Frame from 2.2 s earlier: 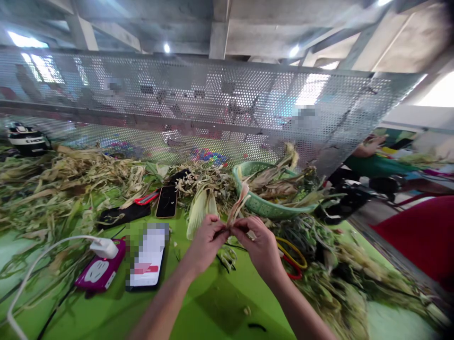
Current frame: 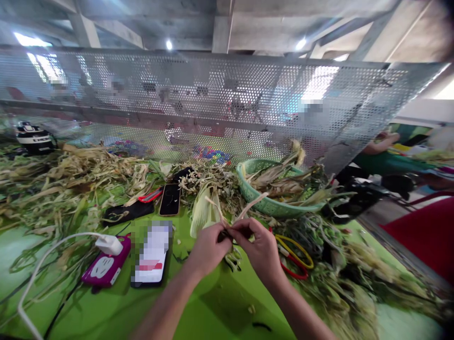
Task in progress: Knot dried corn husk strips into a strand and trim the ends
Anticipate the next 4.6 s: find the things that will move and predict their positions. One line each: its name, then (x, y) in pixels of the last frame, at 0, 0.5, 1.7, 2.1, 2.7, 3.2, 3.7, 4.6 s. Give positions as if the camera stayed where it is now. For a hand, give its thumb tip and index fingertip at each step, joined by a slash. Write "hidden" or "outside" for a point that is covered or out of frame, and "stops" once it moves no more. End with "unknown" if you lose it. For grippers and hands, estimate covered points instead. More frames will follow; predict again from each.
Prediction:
knotted corn husk strand: (228, 228) (230, 228) (229, 231) (232, 236) (230, 235) (230, 234) (233, 233) (234, 231)
left hand: (231, 238)/(236, 236) (235, 232)/(238, 234) (232, 237)/(234, 238) (229, 240)/(232, 241) (229, 241)/(232, 244) (228, 240)/(229, 243) (231, 239)/(232, 233) (233, 231)/(230, 231)
right hand: (231, 230)/(234, 230) (233, 227)/(236, 228) (239, 232)/(240, 238) (240, 236)/(242, 246) (235, 236)/(238, 240) (233, 236)/(238, 238) (237, 233)/(237, 235) (236, 230)/(238, 232)

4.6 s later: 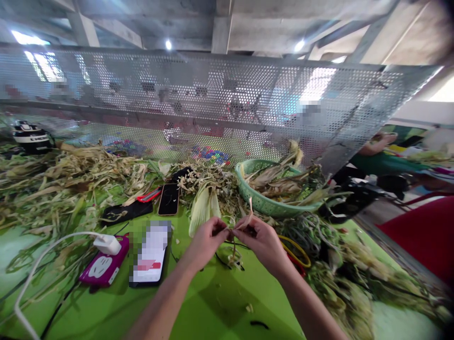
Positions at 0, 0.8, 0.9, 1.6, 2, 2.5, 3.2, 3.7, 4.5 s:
knotted corn husk strand: (233, 230) (233, 229) (233, 229) (232, 230) (227, 221) (228, 220) (227, 220) (232, 220) (226, 222)
left hand: (231, 230)/(228, 230) (230, 229)/(229, 233) (230, 230)/(231, 232) (225, 232)/(228, 232) (227, 225)/(231, 235) (218, 218)/(226, 216) (223, 224)/(231, 227) (227, 224)/(233, 228) (228, 224)/(230, 228)
right hand: (234, 229)/(237, 231) (236, 231)/(236, 232) (238, 230)/(237, 231) (240, 232)/(239, 233) (235, 226)/(242, 212) (241, 220)/(245, 229) (235, 224)/(242, 232) (238, 223)/(244, 230) (237, 224)/(237, 232)

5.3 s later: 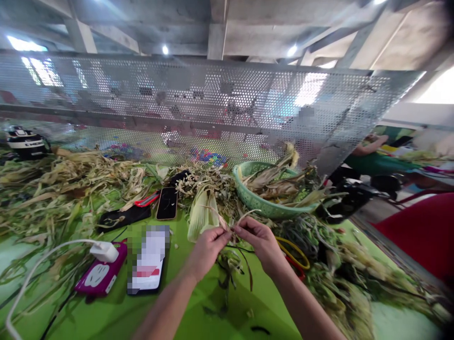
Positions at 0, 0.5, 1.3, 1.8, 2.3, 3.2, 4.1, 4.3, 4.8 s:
knotted corn husk strand: (231, 230) (231, 234) (241, 246) (224, 228) (221, 228) (230, 231) (224, 239) (223, 236) (222, 229)
left hand: (234, 233)/(240, 237) (235, 234)/(240, 237) (249, 251)/(249, 260) (223, 223)/(229, 224) (224, 225)/(228, 228) (231, 231)/(231, 238) (239, 253)/(242, 250) (240, 246)/(241, 244) (223, 224)/(223, 229)
right hand: (234, 226)/(238, 234) (240, 221)/(248, 237) (236, 226)/(235, 227) (231, 230)/(235, 240) (233, 230)/(237, 237) (236, 224)/(239, 231) (230, 237)/(229, 239) (229, 234)/(228, 236) (233, 230)/(231, 229)

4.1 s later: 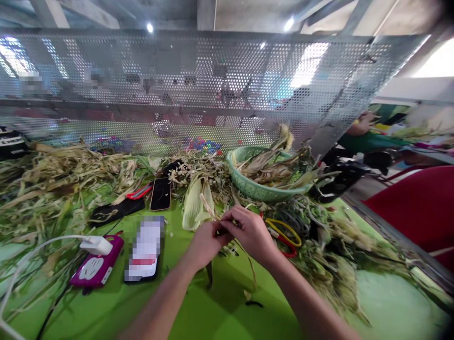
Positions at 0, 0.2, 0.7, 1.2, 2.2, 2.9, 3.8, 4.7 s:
knotted corn husk strand: (218, 225) (217, 221) (216, 214) (210, 212) (211, 215) (210, 215) (224, 215) (219, 219)
left hand: (234, 236)/(236, 233) (234, 230)/(235, 228) (216, 210)/(216, 215) (209, 206)/(212, 203) (211, 207)/(212, 212) (213, 208)/(212, 215) (227, 222)/(229, 217) (221, 222)/(225, 218)
right hand: (224, 221)/(223, 224) (223, 219)/(222, 221) (226, 215)/(225, 214) (216, 225)/(220, 224) (222, 228)/(218, 227) (219, 227)/(211, 217) (229, 210)/(230, 213) (224, 221)/(221, 222)

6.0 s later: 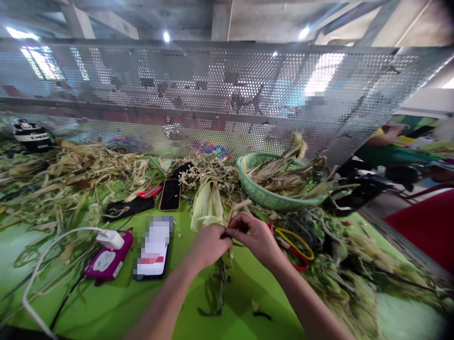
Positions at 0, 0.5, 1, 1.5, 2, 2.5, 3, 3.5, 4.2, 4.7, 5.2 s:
left hand: (230, 240)/(232, 246) (234, 229)/(231, 226) (236, 226)/(232, 222) (231, 224)/(226, 220) (230, 230)/(227, 222) (227, 233)/(229, 223) (229, 234)/(230, 224) stops
right hand: (227, 229)/(230, 228) (234, 219)/(240, 224) (233, 219)/(239, 221) (236, 221)/(228, 217) (235, 222)/(237, 232) (235, 227)/(239, 237) (234, 227)/(238, 238) (234, 227)/(239, 238) (234, 231)/(247, 242) (233, 232)/(243, 242) (231, 231)/(242, 241)

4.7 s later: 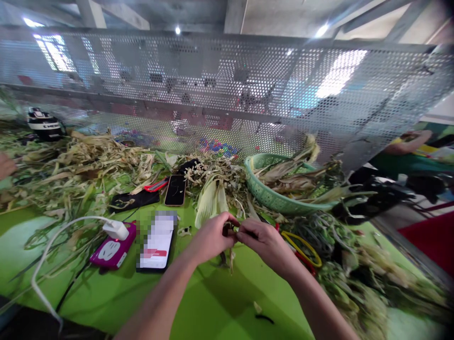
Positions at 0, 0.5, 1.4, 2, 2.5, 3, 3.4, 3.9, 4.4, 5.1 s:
knotted corn husk strand: (233, 230) (233, 228) (231, 226) (237, 222) (231, 223) (223, 220) (226, 216) (226, 213) (211, 204) (231, 219)
left hand: (237, 238)/(240, 226) (237, 236)/(239, 223) (233, 235)/(235, 220) (239, 229)/(233, 221) (239, 222)/(228, 219) (226, 210)/(219, 212) (228, 212)/(226, 208) (232, 215)/(233, 213) (212, 196)/(216, 205) (229, 210)/(233, 219)
right hand: (238, 232)/(248, 243) (237, 231)/(247, 242) (236, 230)/(239, 229) (249, 220)/(247, 215) (239, 226)/(231, 219) (226, 232)/(225, 229) (222, 228)/(225, 232) (235, 223)/(235, 225) (237, 231)/(241, 238) (247, 214)/(247, 229)

